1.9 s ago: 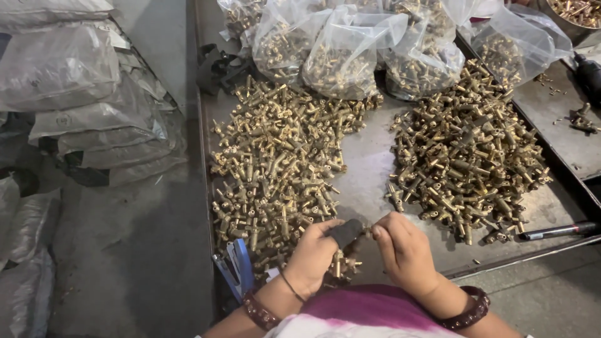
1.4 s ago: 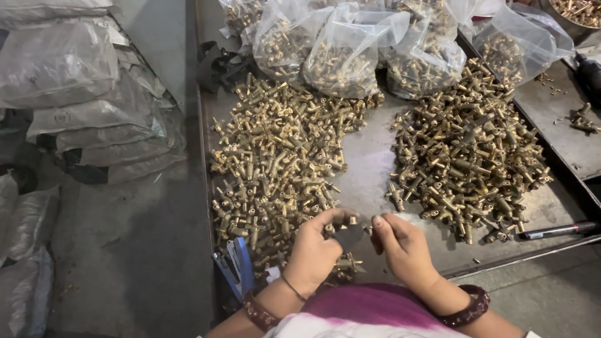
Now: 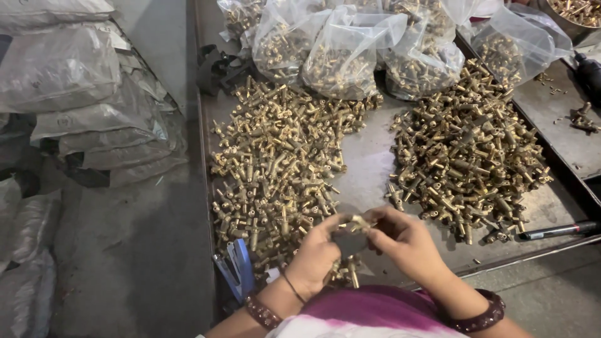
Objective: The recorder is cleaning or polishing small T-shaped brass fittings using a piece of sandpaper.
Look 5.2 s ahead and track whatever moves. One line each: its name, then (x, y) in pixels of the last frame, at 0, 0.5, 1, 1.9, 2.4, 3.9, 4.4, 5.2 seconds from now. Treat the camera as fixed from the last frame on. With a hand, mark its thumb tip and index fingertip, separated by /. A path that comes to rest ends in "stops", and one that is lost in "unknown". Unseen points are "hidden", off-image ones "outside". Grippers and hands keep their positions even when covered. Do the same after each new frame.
dark sandpaper piece: (349, 243) (340, 234) (344, 234) (355, 251) (363, 263) (323, 229) (334, 232) (331, 238)
handful of brass fittings: (346, 270) (341, 261) (342, 264) (342, 244) (355, 249) (422, 213) hidden hidden
T-shaped brass fitting: (355, 224) (361, 230) (364, 228) (365, 232) (367, 245) hidden hidden hidden
left hand: (352, 239)/(359, 220) (345, 234)/(355, 222) (349, 233)/(356, 222) (360, 246)/(363, 221) (358, 260)/(369, 234) (332, 222)/(329, 190) (341, 224)/(337, 193) (330, 236)/(331, 203)
right hand: (371, 230)/(368, 217) (378, 224)/(371, 224) (377, 224)/(373, 241) (380, 222)/(367, 235) (381, 224)/(358, 221) (464, 190)/(411, 193) (506, 156)/(504, 142) (357, 272)/(353, 261)

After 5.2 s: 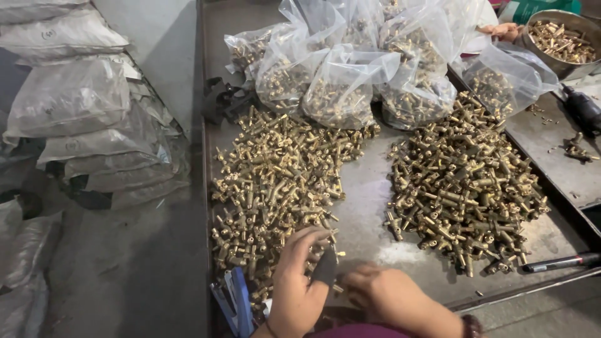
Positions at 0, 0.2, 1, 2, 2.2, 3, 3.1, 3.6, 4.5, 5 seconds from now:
dark sandpaper piece: (325, 268) (330, 270) (346, 279) (350, 282) (340, 275) (337, 283) (336, 284) (339, 282) (330, 266) (335, 270)
T-shaped brass fitting: hidden hidden (359, 262) (357, 261) (347, 258) hidden hidden hidden hidden hidden
T-shaped brass fitting: hidden hidden (358, 305) (358, 305) (358, 305) (346, 269) (345, 269) (349, 269) (347, 268) (345, 256)
left hand: (324, 266)/(325, 232) (324, 300)/(327, 281) (350, 282)/(365, 263) (346, 283)/(356, 241) (342, 275)/(350, 250) (338, 289)/(346, 261) (339, 287)/(346, 261) (336, 287)/(346, 262) (333, 264)/(344, 262) (334, 271)/(344, 244)
right hand: (352, 302)/(349, 290) (381, 280)/(382, 264) (382, 275)/(376, 261) (387, 257)/(379, 279) (381, 262)/(373, 284) (364, 283)/(360, 272) (367, 274)/(359, 273) (369, 261)/(361, 278) (357, 275)/(360, 266) (367, 250)/(368, 272)

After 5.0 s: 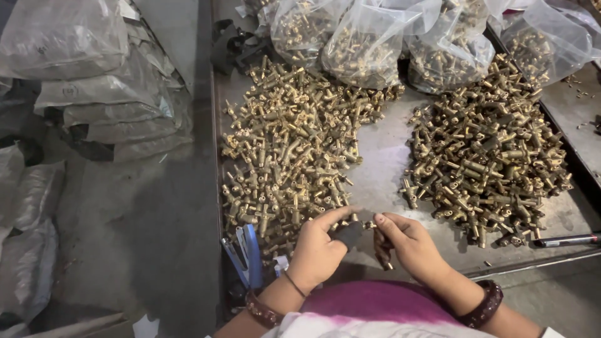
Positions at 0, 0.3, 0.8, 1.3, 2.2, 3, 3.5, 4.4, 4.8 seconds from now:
dark sandpaper piece: (348, 235) (312, 207) (295, 204) (350, 237) (341, 222) (284, 204) (323, 218) (343, 230) (339, 226)
handful of brass fittings: hidden (328, 217) (325, 218) (339, 261) (338, 256) (313, 219) (326, 242) (335, 258) (330, 261)
T-shaped brass fitting: hidden hidden hidden (371, 214) (363, 226) hidden hidden hidden hidden
T-shaped brass fitting: hidden hidden hidden hidden hidden (346, 197) (357, 204) (360, 221) (364, 228)
left hand: (347, 235)/(359, 210) (318, 205)/(334, 198) (297, 192)/(327, 194) (351, 234)/(356, 213) (347, 222)/(357, 227) (290, 195)/(309, 199) (324, 215)/(336, 206) (348, 230)/(355, 213) (343, 223)/(353, 225)
right hand: (381, 217)/(380, 238) (363, 218)/(364, 215) (351, 229)/(356, 216) (393, 211)/(383, 209) (377, 229)/(379, 229) (356, 198)/(358, 192) (367, 203)/(369, 200) (375, 218)/(377, 235) (377, 228)/(380, 226)

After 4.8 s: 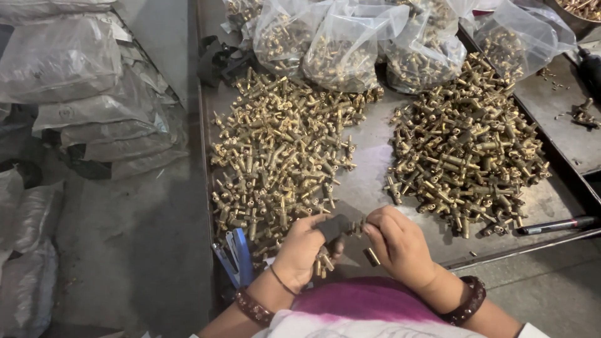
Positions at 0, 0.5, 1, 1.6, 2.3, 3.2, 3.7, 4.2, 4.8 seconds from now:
dark sandpaper piece: (332, 227) (339, 228) (284, 206) (334, 224) (336, 223) (322, 217) (306, 209) (336, 231) (339, 232)
handful of brass fittings: (324, 262) (332, 256) (309, 221) (329, 249) (334, 254) (329, 240) (317, 232) (330, 256) (336, 256)
T-shaped brass fitting: hidden hidden hidden (343, 206) (354, 219) (345, 217) hidden hidden hidden
T-shaped brass fitting: hidden hidden hidden hidden hidden hidden (336, 190) (349, 200) (353, 219)
left hand: (335, 224)/(345, 225) (341, 229)/(349, 212) (291, 199)/(307, 193) (337, 222)/(337, 196) (334, 229)/(344, 215) (324, 222)/(334, 206) (309, 205)/(318, 205) (339, 233)/(341, 205) (343, 230)/(346, 218)
right hand: (367, 226)/(370, 224) (368, 216)/(373, 231) (357, 175)/(359, 171) (357, 215)/(352, 200) (365, 214)/(362, 229) (368, 204)/(365, 227) (341, 206)/(352, 196) (366, 204)/(368, 209) (369, 214)/(366, 228)

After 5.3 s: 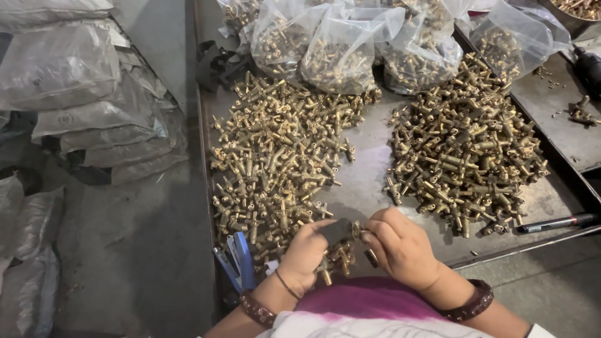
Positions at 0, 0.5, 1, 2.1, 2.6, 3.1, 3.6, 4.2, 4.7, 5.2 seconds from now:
dark sandpaper piece: (335, 231) (339, 229) (392, 208) (272, 218) (286, 215) (337, 247) (342, 264) (333, 245) (316, 232) (317, 230)
handful of brass fittings: (335, 260) (337, 255) (380, 204) (472, 170) hidden hidden hidden hidden hidden hidden
T-shaped brass fitting: hidden hidden hidden hidden (329, 211) (358, 239) (351, 245) (352, 240) (338, 221) hidden
left hand: (339, 228)/(350, 227) (341, 231)/(350, 215) (385, 217)/(390, 194) (274, 213)/(277, 192) (289, 217)/(295, 195) (340, 249)/(350, 234) (348, 256)/(352, 236) (337, 245)/(349, 238) (325, 235)/(328, 209) (320, 233)/(328, 203)
right hand: (365, 234)/(367, 225) (372, 214)/(370, 233) (403, 196)/(373, 199) (438, 171)/(445, 153) (341, 216)/(346, 207) (370, 237)/(367, 244) (372, 236)/(369, 254) (362, 248)/(364, 245) (361, 209)/(360, 225) (356, 196)/(357, 204)

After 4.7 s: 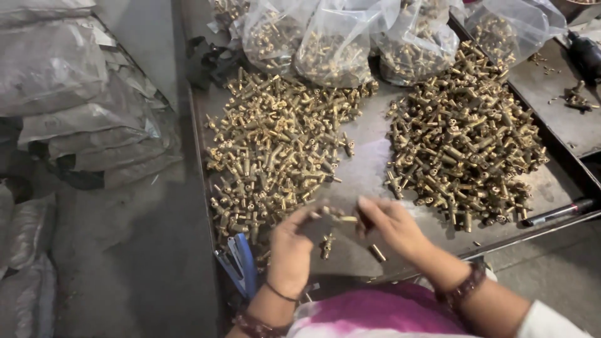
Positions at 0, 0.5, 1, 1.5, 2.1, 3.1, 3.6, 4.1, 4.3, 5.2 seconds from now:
dark sandpaper piece: (316, 228) (316, 226) (336, 231) (329, 231) (263, 207) (318, 220) (322, 220) (321, 223) (321, 224) (304, 220)
T-shaped brass fitting: hidden (337, 189) (354, 219) (348, 222) hidden hidden hidden hidden hidden hidden
T-shaped brass fitting: hidden hidden hidden hidden (323, 224) (333, 212) (341, 218) (338, 209) (338, 209) hidden
handful of brass fittings: hidden hidden hidden hidden (285, 223) (328, 245) (327, 244) (330, 242) (330, 242) (317, 235)
left hand: (324, 231)/(327, 204) (320, 229)/(326, 198) (341, 230)/(348, 215) (331, 237)/(344, 215) (268, 196)/(283, 194) (322, 220)/(331, 204) (327, 217)/(337, 218) (324, 228)/(334, 207) (322, 228)/(330, 206) (308, 221)/(311, 205)
right hand: (360, 203)/(359, 219) (354, 190)/(355, 198) (366, 214)/(363, 228) (361, 223)/(363, 229) (321, 232)/(330, 218) (346, 210)/(353, 217) (353, 211)/(361, 216) (353, 204)/(360, 222) (355, 201)/(358, 224) (351, 240)/(352, 233)

